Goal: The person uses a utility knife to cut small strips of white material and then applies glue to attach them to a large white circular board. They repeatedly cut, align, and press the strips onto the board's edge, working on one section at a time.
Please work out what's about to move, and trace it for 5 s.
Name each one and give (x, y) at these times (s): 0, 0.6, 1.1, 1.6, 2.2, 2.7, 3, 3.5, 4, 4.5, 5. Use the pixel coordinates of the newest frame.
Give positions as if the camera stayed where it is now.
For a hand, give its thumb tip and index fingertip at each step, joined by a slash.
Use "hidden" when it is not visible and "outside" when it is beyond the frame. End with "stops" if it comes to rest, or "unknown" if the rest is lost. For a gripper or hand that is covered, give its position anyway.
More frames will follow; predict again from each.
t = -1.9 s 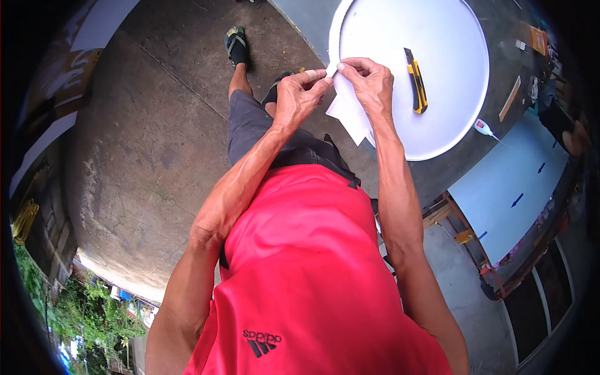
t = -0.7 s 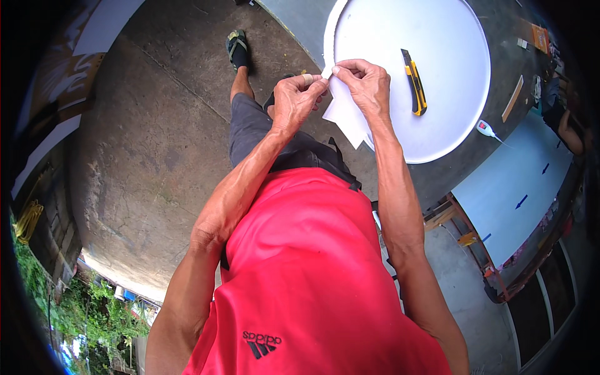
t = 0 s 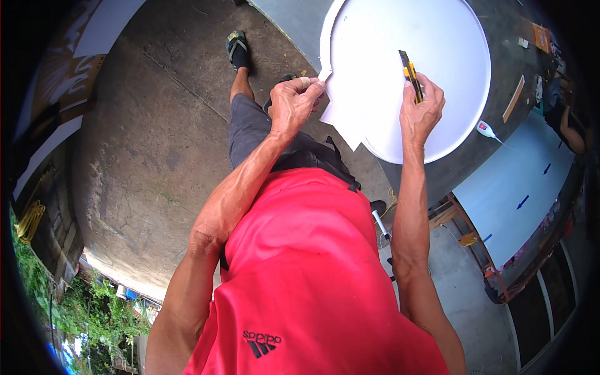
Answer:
yellow and black utility knife: (412, 79) (398, 93) (344, 109) (342, 108) (338, 108) (338, 106) (337, 106) (338, 106) (337, 106) (340, 106) (342, 106)
right hand: (408, 85)/(417, 76) (389, 106)/(404, 97) (341, 128)/(351, 109) (338, 127)/(350, 109) (333, 127)/(346, 109) (333, 125)/(346, 111) (333, 124)/(345, 110) (336, 124)/(345, 108) stops

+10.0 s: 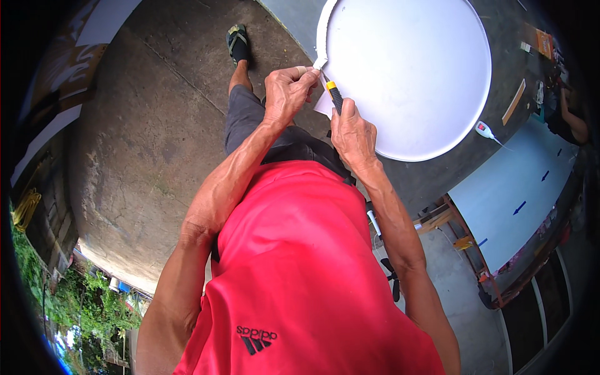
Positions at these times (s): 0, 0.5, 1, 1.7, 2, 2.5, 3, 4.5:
yellow and black utility knife: (335, 95) (336, 95) (341, 95) (346, 88) (362, 73) (341, 39) (341, 35) (340, 40)
right hand: (333, 112)/(344, 111) (333, 112)/(346, 111) (339, 110)/(350, 103) (344, 100)/(352, 93) (350, 79)/(357, 79) (326, 57)/(339, 46) (323, 53)/(338, 41) (322, 54)/(335, 40)

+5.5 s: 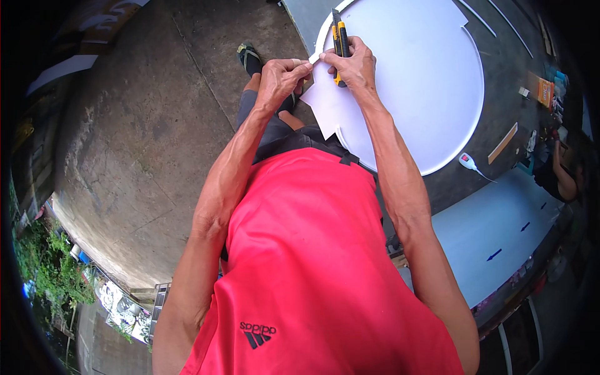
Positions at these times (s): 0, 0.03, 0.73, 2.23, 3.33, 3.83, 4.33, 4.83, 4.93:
yellow and black utility knife: (340, 45) (340, 45) (340, 46) (322, 84) (357, 81) (415, 100) stops
short thin white strip: (313, 59) (313, 59) (313, 58) (313, 61) (314, 62) (302, 40) (373, 42) (373, 49) (373, 49)
small white offcut piece: hidden hidden hidden hidden hidden (351, 79) (369, 83) (331, 83) (325, 78)
left hand: (310, 64)/(311, 68) (311, 65)/(311, 68) (310, 64)/(311, 66) (310, 66)/(311, 67) (311, 68)/(314, 67) (302, 46)/(299, 38) (369, 41)/(375, 34) (302, 64)/(301, 61) (307, 59)/(303, 57)
right hand: (323, 55)/(338, 45) (323, 55)/(338, 45) (322, 54)/(338, 44) (319, 96)/(331, 98) (354, 95)/(365, 95) (357, 88)/(366, 76) (369, 89)/(370, 75) (332, 83)/(335, 79) (327, 79)/(328, 77)

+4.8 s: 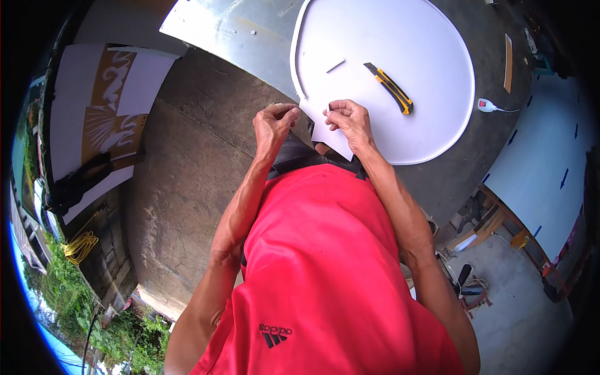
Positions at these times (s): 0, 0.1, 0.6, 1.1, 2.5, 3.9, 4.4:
small white offcut piece: (327, 112) (321, 110) (315, 105) hidden hidden (307, 103) (310, 103)
left hand: (295, 111)/(295, 108) (296, 105)/(294, 104) (299, 94)/(311, 81) (286, 89)/(285, 88) (303, 107)/(300, 107) (304, 101)/(301, 102) (307, 101)/(301, 102)
right hand: (328, 112)/(329, 106) (322, 111)/(323, 107) (319, 110)/(321, 109) (313, 110)/(315, 112) (300, 117)/(308, 111) (309, 107)/(313, 108) (311, 107)/(314, 105)

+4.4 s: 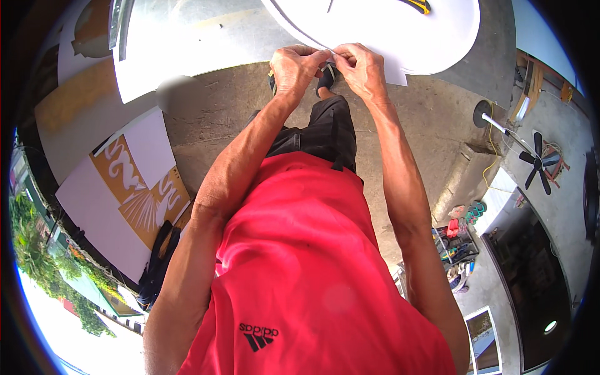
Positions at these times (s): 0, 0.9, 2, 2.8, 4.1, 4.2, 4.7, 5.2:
left hand: (329, 52)/(321, 57) (325, 52)/(322, 54) (319, 54)/(315, 55) (326, 55)/(324, 55) (327, 54)/(325, 54) (328, 54)/(325, 54) (327, 54)/(326, 53) (315, 50)/(312, 50)

